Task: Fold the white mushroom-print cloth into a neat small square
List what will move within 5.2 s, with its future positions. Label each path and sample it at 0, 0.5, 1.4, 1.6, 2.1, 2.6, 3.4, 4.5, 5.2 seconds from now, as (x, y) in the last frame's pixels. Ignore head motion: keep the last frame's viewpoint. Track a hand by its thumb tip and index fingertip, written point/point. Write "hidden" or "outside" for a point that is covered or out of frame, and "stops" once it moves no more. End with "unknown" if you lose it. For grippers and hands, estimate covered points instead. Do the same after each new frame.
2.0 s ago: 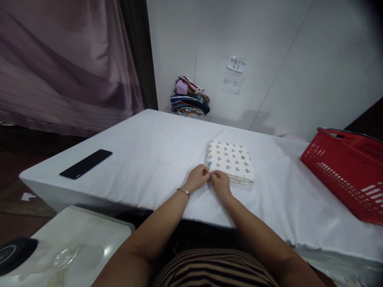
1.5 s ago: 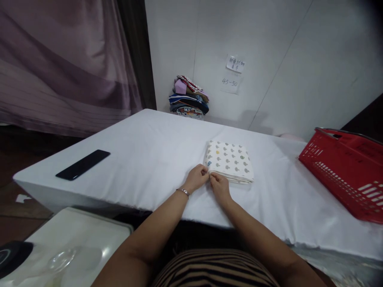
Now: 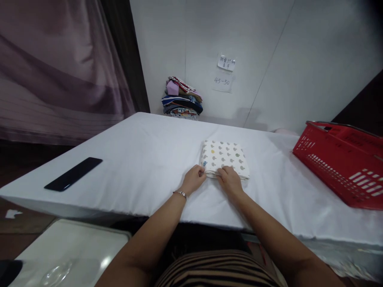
left hand: (204, 175)/(204, 174) (207, 174)/(207, 168) (203, 172)/(205, 172) (203, 173)/(204, 171) (202, 173)/(203, 173) (205, 167)/(202, 172) (214, 162)/(209, 154) (219, 151)/(211, 145) (215, 145)/(211, 140)
right hand: (219, 175)/(217, 173) (219, 173)/(216, 172) (245, 176)/(239, 171) (247, 178)/(243, 170) (246, 179)/(240, 173) (223, 172)/(222, 163) (228, 157)/(231, 151) (226, 150)/(230, 145) (227, 150)/(230, 145)

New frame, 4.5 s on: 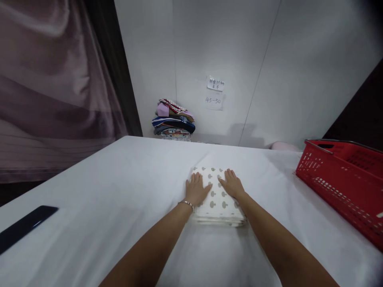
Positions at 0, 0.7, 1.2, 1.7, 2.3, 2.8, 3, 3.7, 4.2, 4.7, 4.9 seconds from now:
left hand: (211, 183)/(202, 174) (207, 174)/(203, 167) (196, 189)/(193, 183) (197, 196)/(194, 195) (196, 211)/(198, 211) (197, 222)/(201, 225) (195, 222)/(199, 225) (204, 206)/(207, 197) (210, 214)/(211, 204) (215, 220)/(218, 217) (216, 218)/(217, 217)
right hand: (220, 178)/(225, 171) (221, 178)/(225, 171) (225, 181)/(228, 173) (238, 196)/(246, 184) (210, 230)/(204, 217) (208, 223)/(202, 215) (206, 226)/(200, 218) (227, 206)/(225, 195) (256, 212)/(252, 206) (251, 216)/(244, 210) (251, 215)/(243, 209)

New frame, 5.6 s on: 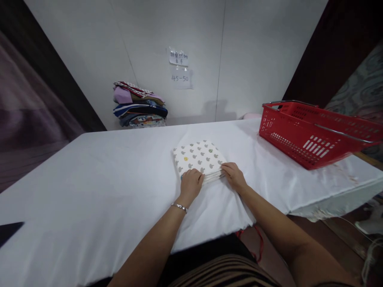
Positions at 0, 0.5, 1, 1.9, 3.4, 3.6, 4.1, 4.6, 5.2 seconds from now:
right hand: (224, 170)/(219, 168) (223, 173)/(218, 170) (222, 174)/(217, 170) (222, 172)/(217, 169) (224, 171)/(218, 169) (225, 172)/(218, 170) (225, 174)/(219, 170) (230, 172)/(227, 166) (230, 170)/(226, 167)

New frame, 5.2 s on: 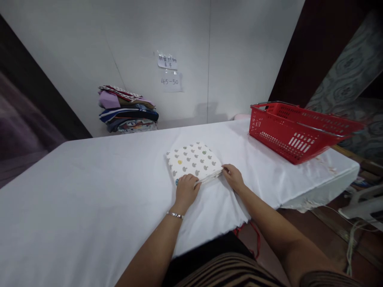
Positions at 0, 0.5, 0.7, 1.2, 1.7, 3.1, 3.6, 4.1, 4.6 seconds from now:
left hand: (199, 183)/(199, 183) (199, 183)/(198, 184) (199, 184)/(198, 185) (199, 183)/(197, 185) (198, 182)/(197, 186) (191, 181)/(191, 186) (191, 182)/(191, 186) (192, 169)/(185, 163) unknown
right hand: (224, 170)/(220, 167) (223, 170)/(220, 168) (222, 171)/(220, 167) (222, 169)/(220, 169) (222, 170)/(221, 170) (218, 163)/(218, 162) (202, 166)/(203, 157) (203, 167)/(204, 159) (194, 157)/(196, 149)

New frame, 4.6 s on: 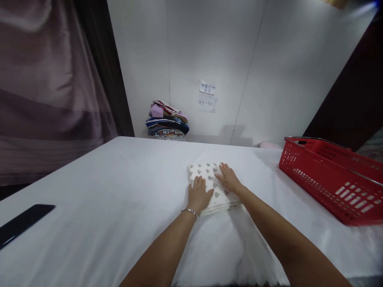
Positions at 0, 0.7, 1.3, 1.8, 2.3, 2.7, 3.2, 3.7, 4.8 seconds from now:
right hand: (218, 176)/(220, 167) (219, 177)/(222, 170) (214, 168)/(218, 163) (238, 177)/(235, 180) (237, 182)/(238, 185) (242, 187)/(245, 194) (243, 191)/(245, 197) (223, 189)/(224, 179) (215, 173)/(217, 167)

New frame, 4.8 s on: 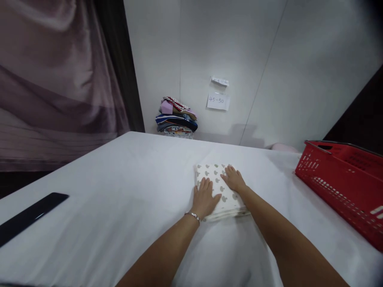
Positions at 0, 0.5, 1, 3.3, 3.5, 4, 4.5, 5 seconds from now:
white mushroom-print cloth: (219, 190) (219, 191) (220, 190) (213, 194) (208, 198) (207, 197) (206, 196) (215, 202)
left hand: (220, 195)/(212, 181) (220, 195)/(212, 179) (219, 194)/(212, 179) (192, 190)/(189, 189) (185, 187)/(183, 189) (182, 193)/(174, 186) (177, 189)/(171, 185) (189, 178)/(181, 172)
right hand: (222, 175)/(225, 168) (195, 171)/(197, 164) (197, 170)/(199, 163) (231, 206)/(238, 192) (225, 212)/(234, 194) (223, 192)/(222, 185) unknown

